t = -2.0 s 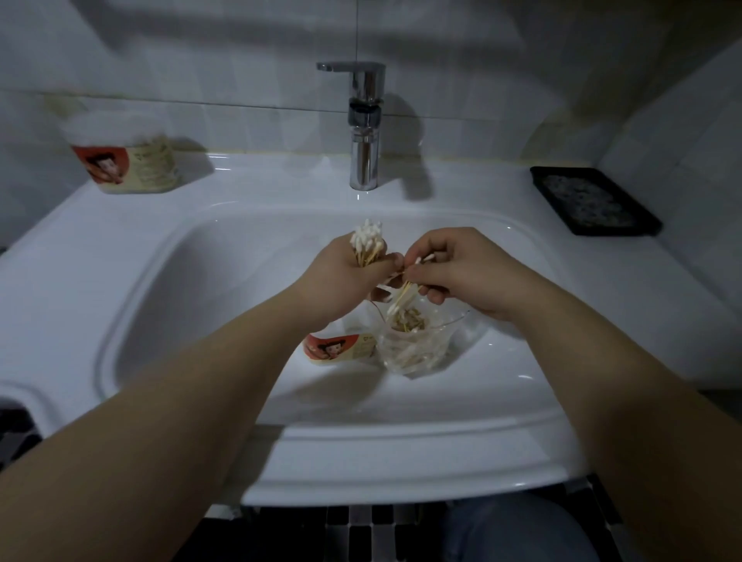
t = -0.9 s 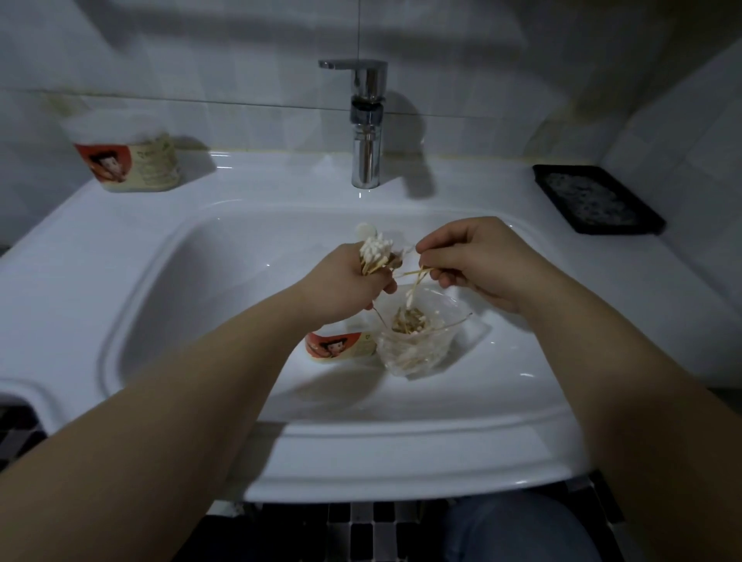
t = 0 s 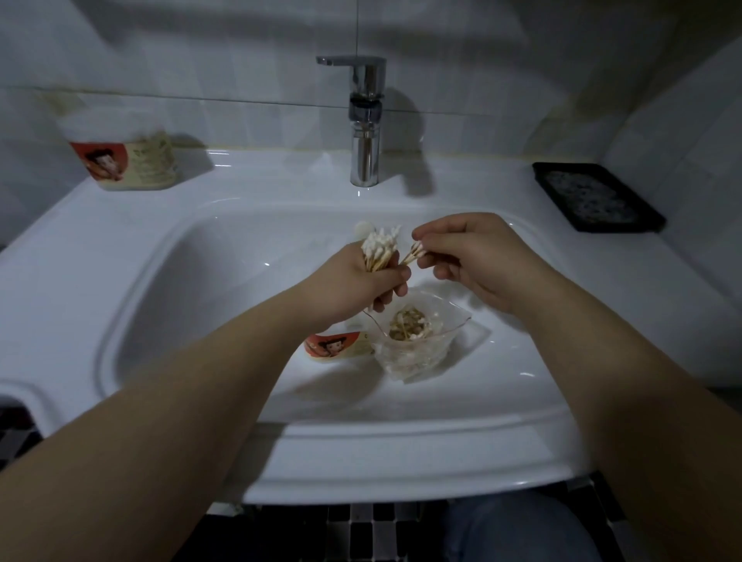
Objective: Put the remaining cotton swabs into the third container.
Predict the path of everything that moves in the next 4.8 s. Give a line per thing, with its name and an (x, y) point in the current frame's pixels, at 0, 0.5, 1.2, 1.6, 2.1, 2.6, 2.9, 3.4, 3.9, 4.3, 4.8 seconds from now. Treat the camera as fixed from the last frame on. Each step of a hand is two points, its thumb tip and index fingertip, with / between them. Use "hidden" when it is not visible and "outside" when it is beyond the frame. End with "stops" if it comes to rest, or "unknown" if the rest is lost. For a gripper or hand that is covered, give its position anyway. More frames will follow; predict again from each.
large bundle of cotton swabs: (378, 250) (376, 251) (375, 259) (375, 261) (380, 269) (381, 276) (383, 279) (345, 246) (361, 261) (365, 264) (368, 262)
left hand: (404, 273)/(397, 274) (403, 263)/(405, 273) (407, 262)/(411, 274) (404, 253)/(416, 257) (408, 265)/(423, 272) (405, 273)/(423, 281) (406, 273)/(420, 280) (378, 244)/(369, 251) (390, 267)/(384, 275) (392, 273)/(386, 278) (401, 282)/(388, 284)
right hand: (424, 243)/(414, 239) (425, 240)/(424, 231) (410, 271)/(376, 233) (367, 309)/(360, 228) (369, 317)/(363, 228) (359, 323)/(347, 225) (359, 319)/(352, 236) (407, 320)/(396, 326) (418, 308)/(414, 310) (418, 316)/(424, 324) (414, 301)/(416, 312)

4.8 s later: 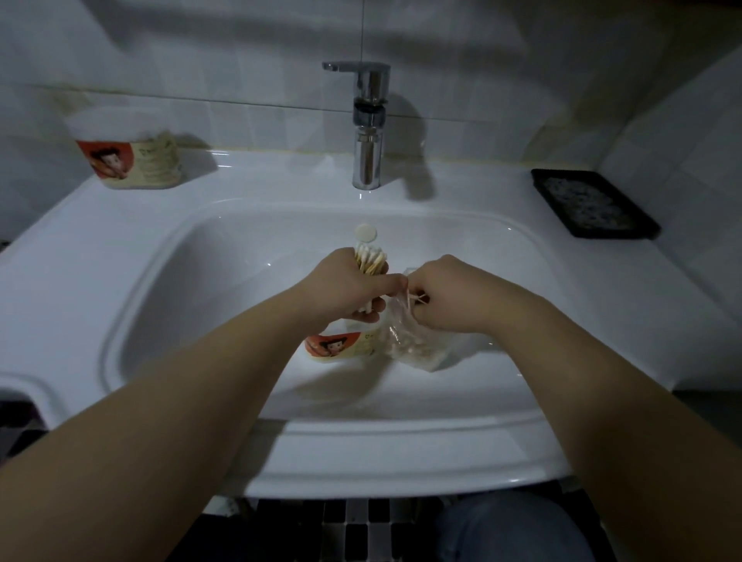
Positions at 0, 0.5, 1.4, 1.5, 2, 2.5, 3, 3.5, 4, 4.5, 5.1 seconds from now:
large bundle of cotton swabs: (370, 263) (363, 261) (385, 264) (386, 266) (383, 266) (369, 245) (379, 257) (370, 247) (355, 244) (366, 250) (372, 248)
left hand: (402, 284)/(388, 285) (376, 280)/(371, 282) (413, 284)/(415, 285) (411, 287)/(415, 289) (394, 281)/(395, 287) (406, 256)/(398, 264) (399, 277)/(404, 266) (399, 253)/(400, 263) (380, 242)/(385, 248) (399, 268)/(391, 260) (398, 259)/(394, 264)
right hand: (414, 302)/(415, 313) (410, 279)/(406, 279) (429, 247)/(421, 244) (426, 249)/(413, 242) (439, 230)/(437, 235) (412, 258)/(408, 257) (422, 242)/(424, 242) (417, 240)/(416, 245) (411, 250)/(410, 256) (411, 246)/(412, 254) (411, 239)/(413, 240)

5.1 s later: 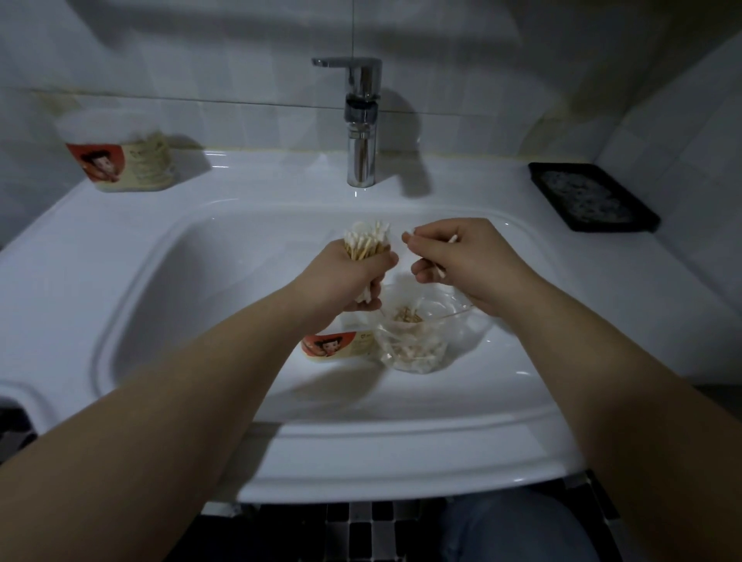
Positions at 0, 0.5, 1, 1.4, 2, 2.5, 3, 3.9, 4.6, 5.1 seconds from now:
large bundle of cotton swabs: (366, 247) (352, 246) (364, 247) (376, 256) (370, 257) (372, 264) (358, 256) (362, 259) (373, 275) (372, 272)
left hand: (393, 257)/(389, 262) (377, 242)/(384, 248) (394, 244)/(406, 251) (408, 259)/(405, 266) (401, 260)/(410, 261) (402, 259)/(416, 263) (393, 249)/(396, 252) (394, 257)/(392, 261) (389, 288)/(389, 298) (387, 297)/(379, 301)
right hand: (406, 237)/(408, 238) (416, 252)/(404, 236) (403, 241)/(399, 247) (417, 237)/(403, 198) (361, 320)/(372, 204) (361, 314)/(364, 217) (378, 266)/(379, 230) (416, 328)/(418, 335) (424, 291)/(413, 301) (431, 287)/(406, 291)

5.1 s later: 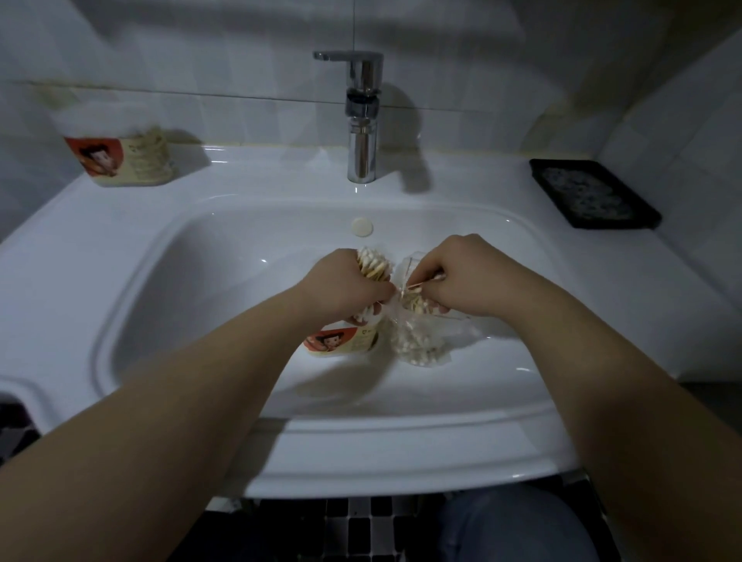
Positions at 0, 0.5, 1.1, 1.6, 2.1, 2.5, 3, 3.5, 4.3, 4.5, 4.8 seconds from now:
large bundle of cotton swabs: (372, 268) (371, 234) (376, 259) (364, 259) (374, 257) (367, 255) (356, 250) (353, 243) (368, 253) (361, 246) (354, 244)
left hand: (388, 294)/(379, 297) (397, 248)/(389, 250) (391, 274)/(385, 276) (398, 264)/(391, 264) (409, 280)/(404, 266) (402, 272)/(400, 257) (389, 272)/(390, 262) (382, 230)/(380, 243) (401, 270)/(398, 256) (389, 255)/(390, 251) (384, 244)/(382, 244)
right hand: (432, 283)/(407, 287) (435, 260)/(412, 264) (438, 251)/(423, 252) (424, 259)/(411, 256) (418, 259)/(406, 253) (415, 251)/(409, 243) (438, 228)/(433, 221) (430, 242)/(424, 235) (438, 226)/(437, 217) (449, 216)/(448, 207) (426, 244)/(422, 234)

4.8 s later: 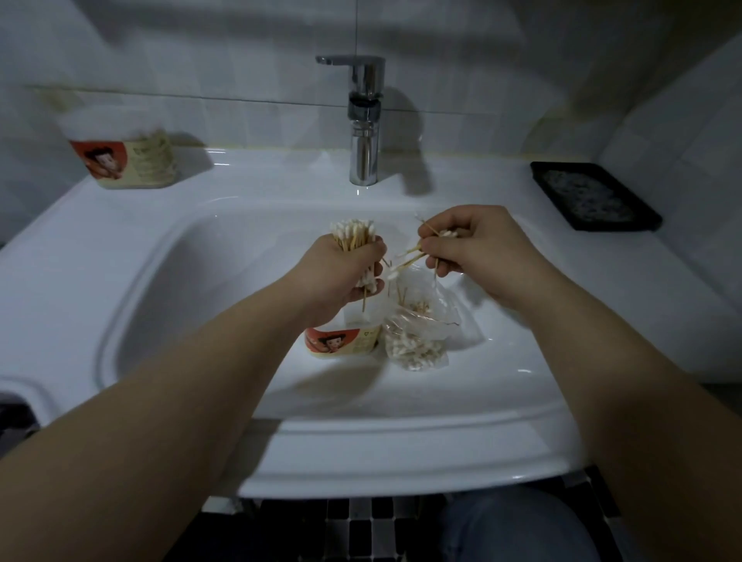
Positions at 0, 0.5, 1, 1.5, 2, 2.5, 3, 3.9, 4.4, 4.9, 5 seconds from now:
large bundle of cotton swabs: (356, 246) (372, 257) (368, 251) (363, 249) (365, 254) (367, 247) (369, 255) (370, 254) (374, 258) (374, 262) (374, 264)
left hand: (386, 246)/(384, 246) (408, 268)/(404, 259) (398, 266)/(405, 252) (396, 252)/(394, 253) (392, 271)/(394, 266) (399, 247)/(400, 250) (397, 247)/(402, 251) (400, 251)/(410, 250) (404, 253)/(414, 254) (402, 263)/(413, 265) (405, 266)/(414, 266)
right hand: (428, 246)/(424, 237) (416, 249)/(414, 239) (433, 232)/(426, 223) (416, 257)/(417, 250) (429, 255)/(423, 244) (402, 269)/(400, 259) (414, 240)/(412, 231) (365, 334)/(381, 206) (368, 314)/(368, 208) (370, 312)/(364, 222) (367, 320)/(365, 225)

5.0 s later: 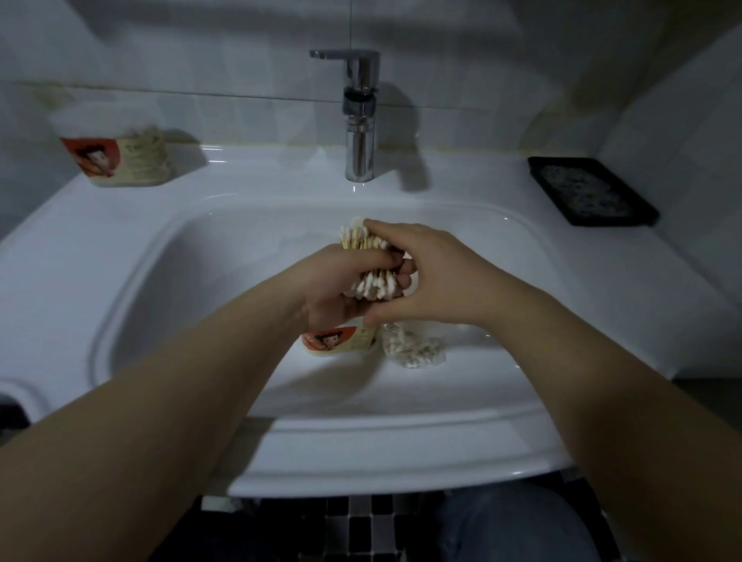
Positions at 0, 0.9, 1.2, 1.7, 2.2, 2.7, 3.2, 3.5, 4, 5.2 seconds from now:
large bundle of cotton swabs: (370, 261) (352, 252) (359, 264) (364, 273) (365, 272) (369, 269) (355, 257) (364, 234) (377, 260) (342, 229)
clear plastic bag of cotton swabs: (414, 344) (412, 325) (414, 332) (413, 340) (416, 345) (420, 333) (416, 325) (422, 327) stops
small bunch of cotton swabs: hidden hidden hidden hidden hidden (416, 280) (428, 276) (431, 266) (445, 246) (427, 259)
left hand: (401, 263)/(410, 263) (383, 246)/(382, 250) (390, 266)/(385, 270) (387, 284)/(378, 278) (389, 281)/(376, 279) (403, 288)/(380, 287) (371, 282)/(362, 280) (386, 244)/(374, 248) (391, 280)/(373, 285) (370, 223)/(369, 227)
right hand: (364, 318)/(361, 221) (400, 264)/(385, 237) (411, 259)/(394, 254) (387, 311)/(386, 298) (399, 318)/(404, 323) (415, 288)/(401, 296) (434, 294)/(426, 291) (430, 267)/(430, 260) (447, 244)/(448, 240) (425, 255)/(427, 250)

